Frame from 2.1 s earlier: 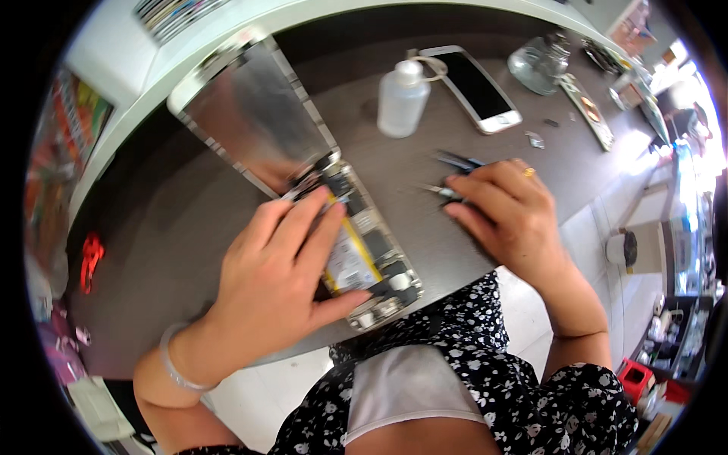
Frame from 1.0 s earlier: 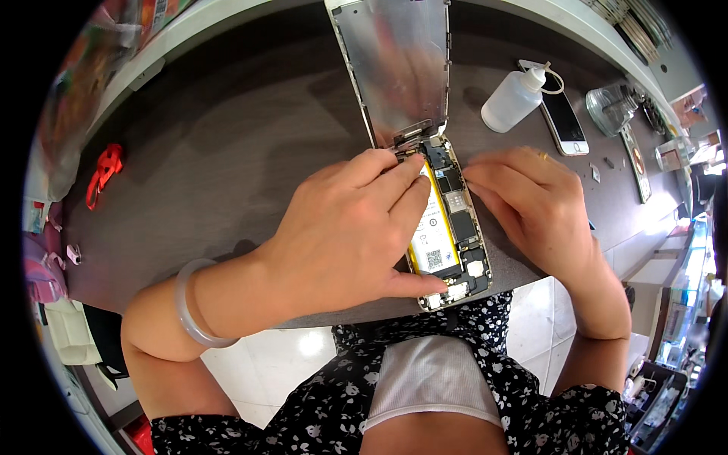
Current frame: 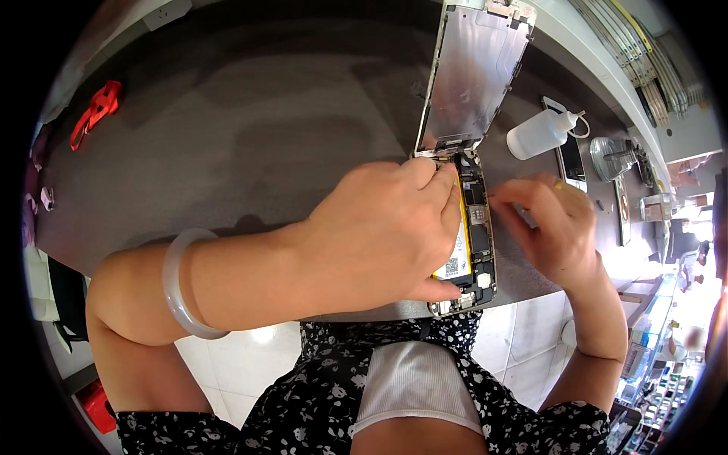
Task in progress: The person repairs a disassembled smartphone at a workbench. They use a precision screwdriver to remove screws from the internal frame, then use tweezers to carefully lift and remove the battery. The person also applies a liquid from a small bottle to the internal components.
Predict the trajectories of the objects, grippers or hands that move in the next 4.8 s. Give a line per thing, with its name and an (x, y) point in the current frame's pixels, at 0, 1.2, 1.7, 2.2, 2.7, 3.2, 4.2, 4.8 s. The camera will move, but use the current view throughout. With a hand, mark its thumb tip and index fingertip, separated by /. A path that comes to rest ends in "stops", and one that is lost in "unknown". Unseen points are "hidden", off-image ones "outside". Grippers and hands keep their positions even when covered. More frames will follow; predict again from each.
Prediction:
gold phone body with battery: (464, 233) (464, 233) (467, 232) (468, 232) (469, 230) (468, 229) (467, 240) (444, 239)
white-framed phone screen assembly: (473, 75) (473, 75) (473, 75) (473, 75) (473, 75) (473, 75) (473, 75) (437, 74)
left hand: (430, 291)/(443, 195) (429, 282)/(443, 191) (437, 291)/(444, 192) (437, 290)/(445, 191) (437, 290)/(446, 194) (436, 290)/(445, 192) (454, 239)/(474, 148) (395, 102)/(403, 98)
right hand: (501, 201)/(505, 193) (481, 184)/(486, 178) (494, 175)/(504, 162) (486, 167)/(493, 153) (530, 156)/(541, 151) (486, 174)/(488, 163) (510, 195)/(522, 190) (437, 291)/(457, 259)

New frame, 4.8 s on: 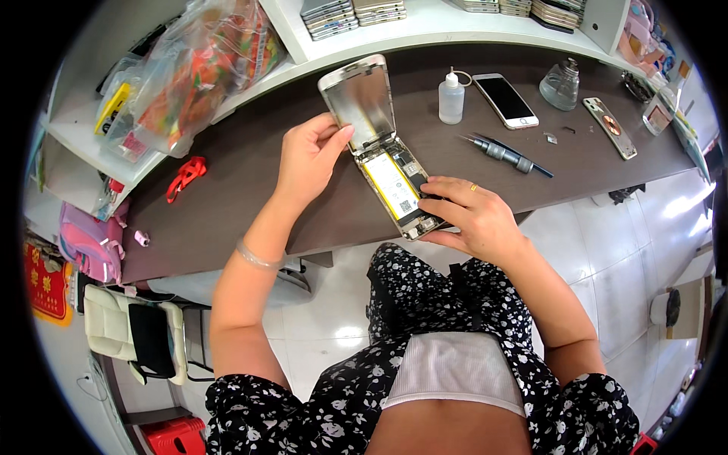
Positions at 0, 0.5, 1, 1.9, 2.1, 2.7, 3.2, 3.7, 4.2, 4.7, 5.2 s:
gold phone body with battery: (400, 188) (395, 207) (405, 208) (408, 195) (417, 197) (435, 206) (447, 189) (432, 199) (412, 205) (403, 207) (419, 194)
white-framed phone screen assembly: (361, 105) (325, 130) (328, 147) (340, 153) (347, 152) (404, 175) (405, 170) (385, 176) (364, 182) (354, 179) (370, 188)
left hand: (349, 127)/(357, 124) (321, 145)/(321, 128) (319, 153)/(328, 141) (323, 161)/(336, 158) (328, 162)/(341, 155) (371, 170)/(400, 181) (403, 217)/(425, 220) (388, 220)/(411, 160) (350, 211)/(417, 162) (339, 206)/(409, 164) (354, 203)/(416, 160)
right hand: (427, 238)/(427, 205) (440, 239)/(436, 215) (453, 243)/(450, 220) (437, 253)/(445, 199) (431, 237)/(442, 170) (442, 235)/(422, 157) (445, 224)/(434, 117) (431, 244)/(415, 122) (416, 254)/(409, 127) (404, 255)/(404, 134) (400, 237)/(431, 112)

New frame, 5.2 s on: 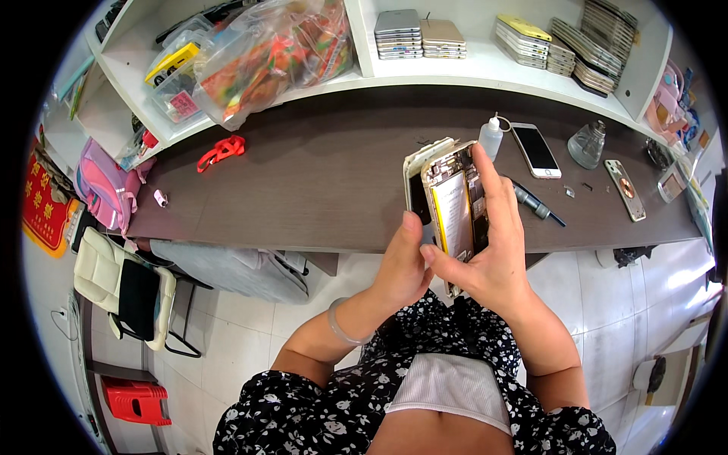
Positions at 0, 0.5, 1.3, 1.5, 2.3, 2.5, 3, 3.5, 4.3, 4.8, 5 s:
gold phone body with battery: (457, 213) (474, 203) (535, 231) (533, 235) (504, 265) (507, 264) (517, 271) (572, 247) (571, 254) (548, 254) (546, 257)
white-framed phone screen assembly: (419, 198) (442, 196) (343, 169) (325, 170) (324, 177) stops
strip of clear tape: hidden hidden (536, 162) (533, 169) (499, 215) (500, 214) (508, 238) (494, 211) (358, 151) (303, 173) (312, 168)
left hand: (398, 209)/(453, 186) (425, 213)/(452, 196) (346, 187)/(322, 158) (333, 184)/(308, 165) (477, 229)/(480, 216) (475, 225)/(484, 219) (492, 237)/(501, 238) (482, 219)/(477, 206) (350, 157)/(351, 149) (303, 170)/(302, 169) (312, 166)/(311, 165)
right hand: (430, 248)/(479, 146) (451, 220)/(513, 133) (579, 250)/(501, 184) (578, 250)/(501, 194) (542, 283)/(455, 236) (536, 284)/(463, 226) (555, 286)/(481, 239) (607, 257)/(561, 197) (605, 271)/(556, 207) (582, 264)/(534, 208) (580, 268)/(534, 210)

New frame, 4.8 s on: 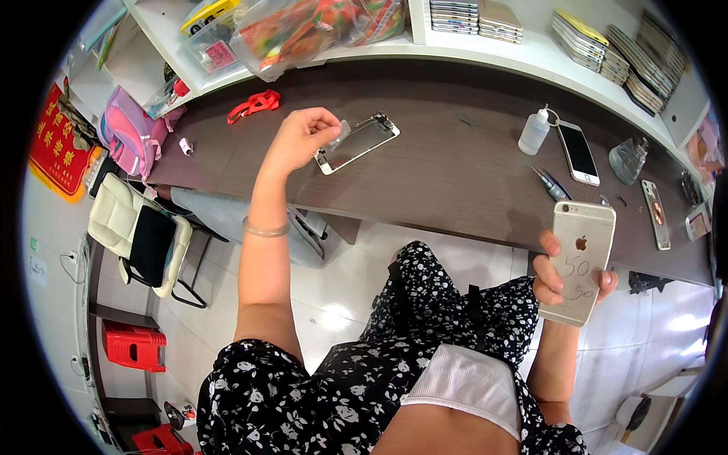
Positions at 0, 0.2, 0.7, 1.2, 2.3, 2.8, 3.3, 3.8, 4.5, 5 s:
gold phone body with battery: (577, 262) (575, 265) (569, 265) (567, 263) (540, 226) (520, 197) (524, 181) (519, 166) stops
strip of clear tape: (338, 135) (348, 131) (355, 143) (359, 146) (355, 142) stops
left hand: (338, 131)/(337, 130) (348, 129)/(347, 128) (357, 139)/(355, 140) (357, 147)/(358, 136) (472, 210)/(484, 180) (506, 233)/(521, 185) (510, 180)/(509, 106) (509, 176)/(517, 129) (506, 165)/(506, 121) (504, 137)/(510, 137)
right hand: (608, 280)/(572, 211) (605, 283)/(571, 213) (597, 285)/(562, 216) (593, 284)/(556, 215) (562, 216)/(538, 175) (540, 221)/(558, 157) (542, 204)/(561, 142) (532, 197)/(543, 142) (532, 191)/(536, 133) (545, 170)/(537, 128)

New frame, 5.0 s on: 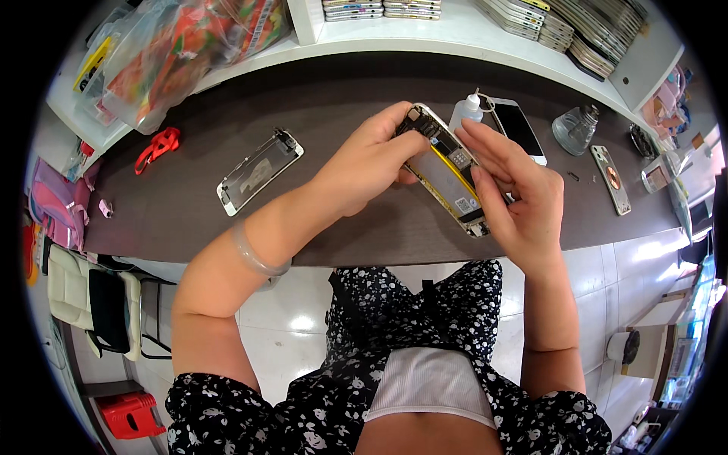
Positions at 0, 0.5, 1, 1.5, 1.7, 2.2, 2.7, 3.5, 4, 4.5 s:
gold phone body with battery: (448, 171) (455, 152) (447, 150) (415, 174) (407, 189) (410, 196) stops
dark blue tweezers: (528, 210) (528, 210) (528, 210) (528, 210) (528, 210) (496, 179) (462, 202) (428, 216) (423, 217) (418, 218)
left hand: (426, 137)/(434, 135) (415, 129)/(418, 123) (401, 127)/(419, 122) (403, 141)/(405, 113) (405, 164)/(412, 134) (397, 168)/(402, 138) (411, 229)/(407, 221) (394, 212)/(402, 210) (399, 228)/(408, 215) (396, 235)/(410, 217)
right hand: (482, 171)/(468, 123) (478, 154)/(487, 121) (476, 156)/(497, 118) (490, 194)/(492, 169) (528, 193)/(528, 180) (516, 187)/(516, 178) (485, 219)/(479, 200) (465, 235)/(455, 215) (464, 233)/(455, 217) (468, 232)/(450, 223)

